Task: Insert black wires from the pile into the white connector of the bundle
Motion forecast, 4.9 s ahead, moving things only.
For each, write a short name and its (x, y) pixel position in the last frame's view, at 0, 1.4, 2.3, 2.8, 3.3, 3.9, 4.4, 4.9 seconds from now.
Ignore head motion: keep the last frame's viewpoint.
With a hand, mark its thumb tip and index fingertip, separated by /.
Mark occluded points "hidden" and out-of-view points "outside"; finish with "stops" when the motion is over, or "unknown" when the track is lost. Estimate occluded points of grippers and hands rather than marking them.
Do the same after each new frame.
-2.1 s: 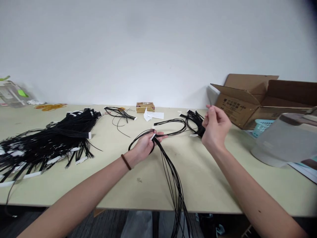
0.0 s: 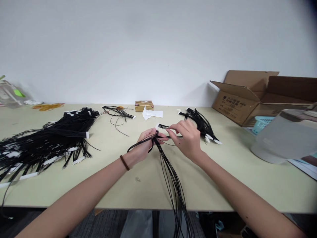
right hand: (169, 129)/(170, 130) (168, 134)/(165, 135) (160, 144)/(157, 145) (161, 142)/(156, 143) (200, 108)/(194, 112) (168, 133)/(167, 136) (168, 133)/(167, 137) (165, 136)/(166, 141)

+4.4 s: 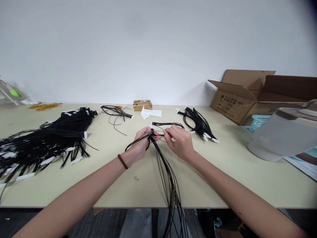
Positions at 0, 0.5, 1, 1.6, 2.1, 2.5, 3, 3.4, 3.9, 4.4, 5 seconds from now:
left hand: (153, 128)/(155, 132) (152, 126)/(153, 133) (151, 127)/(153, 135) (152, 128)/(154, 135) (152, 127)/(153, 134) (156, 129)/(157, 137) (158, 131)/(159, 140) (156, 128)/(157, 134) (159, 135)/(159, 137) (155, 131)/(156, 131) (157, 131)/(157, 132)
right hand: (166, 133)/(165, 136) (163, 135)/(165, 140) (161, 136)/(162, 143) (163, 133)/(162, 141) (164, 132)/(163, 138) (164, 133)/(162, 136) (164, 134)/(161, 137) (164, 131)/(164, 130) (178, 122)/(177, 121) (163, 140)/(157, 142) (161, 139)/(159, 140)

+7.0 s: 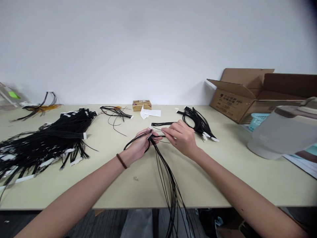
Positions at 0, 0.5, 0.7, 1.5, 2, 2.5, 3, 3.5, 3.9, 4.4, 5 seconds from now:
left hand: (155, 131)/(154, 132) (154, 131)/(154, 132) (155, 130)/(155, 133) (159, 131)/(161, 139) (159, 131)/(160, 139) (159, 133)/(158, 136) (160, 135)/(159, 138) unknown
right hand: (165, 132)/(163, 131) (166, 130)/(164, 131) (166, 131)/(163, 131) (165, 132)/(163, 136) (164, 133)/(164, 137) (170, 126)/(168, 124) (176, 122)/(178, 121) (159, 143)/(154, 143) (159, 143)/(153, 144) (189, 111)/(186, 116) (165, 132)/(165, 135)

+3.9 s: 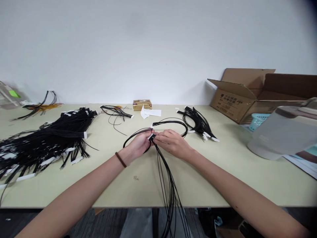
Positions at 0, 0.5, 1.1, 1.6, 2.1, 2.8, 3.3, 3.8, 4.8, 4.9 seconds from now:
left hand: (155, 132)/(155, 132) (151, 131)/(151, 131) (154, 128)/(155, 132) (155, 127)/(159, 133) (154, 126)/(157, 132) (154, 127)/(156, 133) stops
right hand: (159, 143)/(154, 144) (190, 111)/(186, 116) (165, 132)/(165, 135) (164, 133)/(165, 137) (165, 133)/(166, 136) (164, 134)/(167, 139) (163, 135)/(167, 140) (161, 137)/(164, 143) (161, 134)/(164, 139) (161, 134)/(164, 138)

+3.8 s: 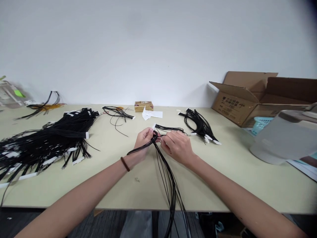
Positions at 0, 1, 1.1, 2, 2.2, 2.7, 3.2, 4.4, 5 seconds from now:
left hand: (155, 128)/(157, 135) (156, 129)/(158, 135) (157, 130)/(158, 137) (161, 133)/(161, 141) (158, 131)/(160, 137) (156, 134)/(156, 135) (159, 136)/(159, 136) (158, 133)/(157, 134) (153, 131)/(151, 130)
right hand: (163, 139)/(166, 144) (163, 136)/(166, 141) (163, 136)/(166, 140) (165, 136)/(163, 138) (165, 134)/(162, 135) (172, 128)/(170, 118) (179, 125)/(174, 120) (162, 140)/(159, 141) (167, 133)/(161, 133)

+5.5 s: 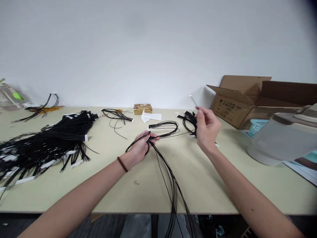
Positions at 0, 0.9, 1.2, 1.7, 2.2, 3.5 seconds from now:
black wire bundle with white connectors: (151, 143) (154, 144) (154, 144) (156, 145) (157, 146) (153, 144)
left hand: (153, 134)/(151, 134) (157, 133)/(158, 138) (156, 132)/(158, 138) (159, 135)/(162, 141) (160, 135)/(162, 142) (155, 135)/(155, 137)
right hand: (199, 112)/(195, 112) (168, 135)/(166, 136) (169, 135)/(166, 136) (167, 136)/(166, 140) (167, 137)/(165, 140) (178, 126)/(177, 122)

